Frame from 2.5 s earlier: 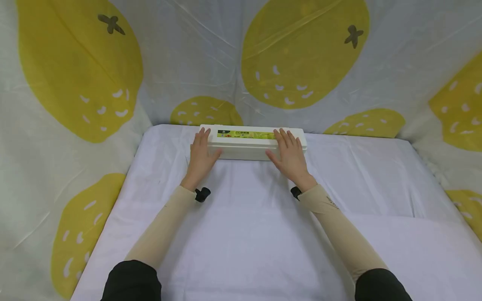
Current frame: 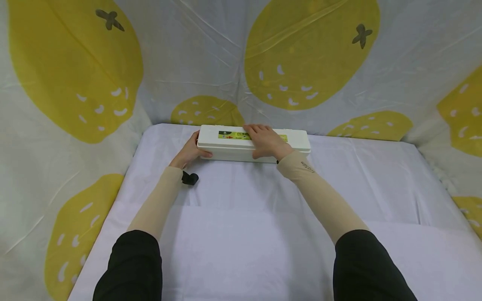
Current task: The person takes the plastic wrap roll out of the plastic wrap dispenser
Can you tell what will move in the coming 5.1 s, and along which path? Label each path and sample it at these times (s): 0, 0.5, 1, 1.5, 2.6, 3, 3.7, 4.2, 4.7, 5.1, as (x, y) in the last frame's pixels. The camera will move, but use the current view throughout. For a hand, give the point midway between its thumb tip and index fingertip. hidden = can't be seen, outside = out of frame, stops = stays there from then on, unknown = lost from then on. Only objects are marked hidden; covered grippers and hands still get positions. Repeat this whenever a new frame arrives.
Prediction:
white dispenser lid with green-yellow label: (253, 138) (253, 137) (253, 136) (254, 135) (254, 135) (254, 134) (259, 135) (264, 133) (270, 133) (282, 133)
right hand: (253, 140) (252, 139) (252, 138) (252, 138) (254, 138) (253, 136) (258, 138) (262, 136) (269, 136) (280, 136)

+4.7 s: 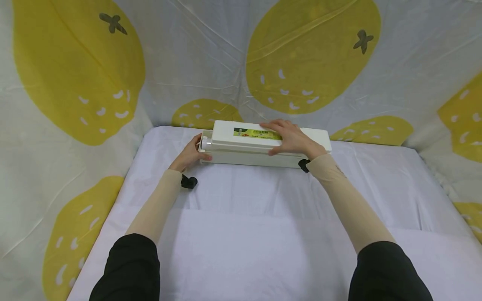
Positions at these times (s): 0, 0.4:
white dispenser lid with green-yellow label: (271, 136) (283, 137)
right hand: (270, 139) (281, 139)

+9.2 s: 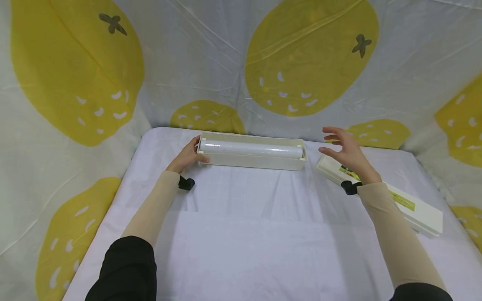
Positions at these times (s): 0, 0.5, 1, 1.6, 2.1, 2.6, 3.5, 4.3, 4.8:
right hand: (327, 140) (307, 136) (286, 139) (267, 144) (257, 147) (251, 149) (249, 149) (249, 147) (249, 144)

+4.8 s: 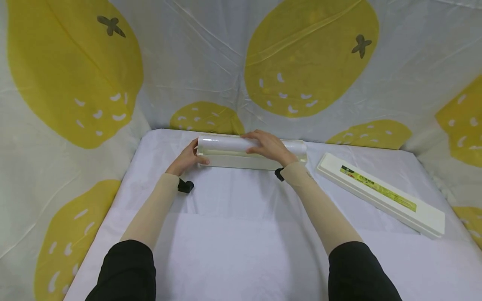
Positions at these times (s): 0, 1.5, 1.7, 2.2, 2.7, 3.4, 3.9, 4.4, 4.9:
plastic wrap roll: (252, 145) (260, 144) (262, 144) (268, 146) (279, 150) (302, 157) (321, 162) (335, 171) (349, 179)
right hand: (248, 145) (257, 143) (259, 144) (265, 144) (276, 149) (299, 155) (317, 160) (330, 168) (345, 175)

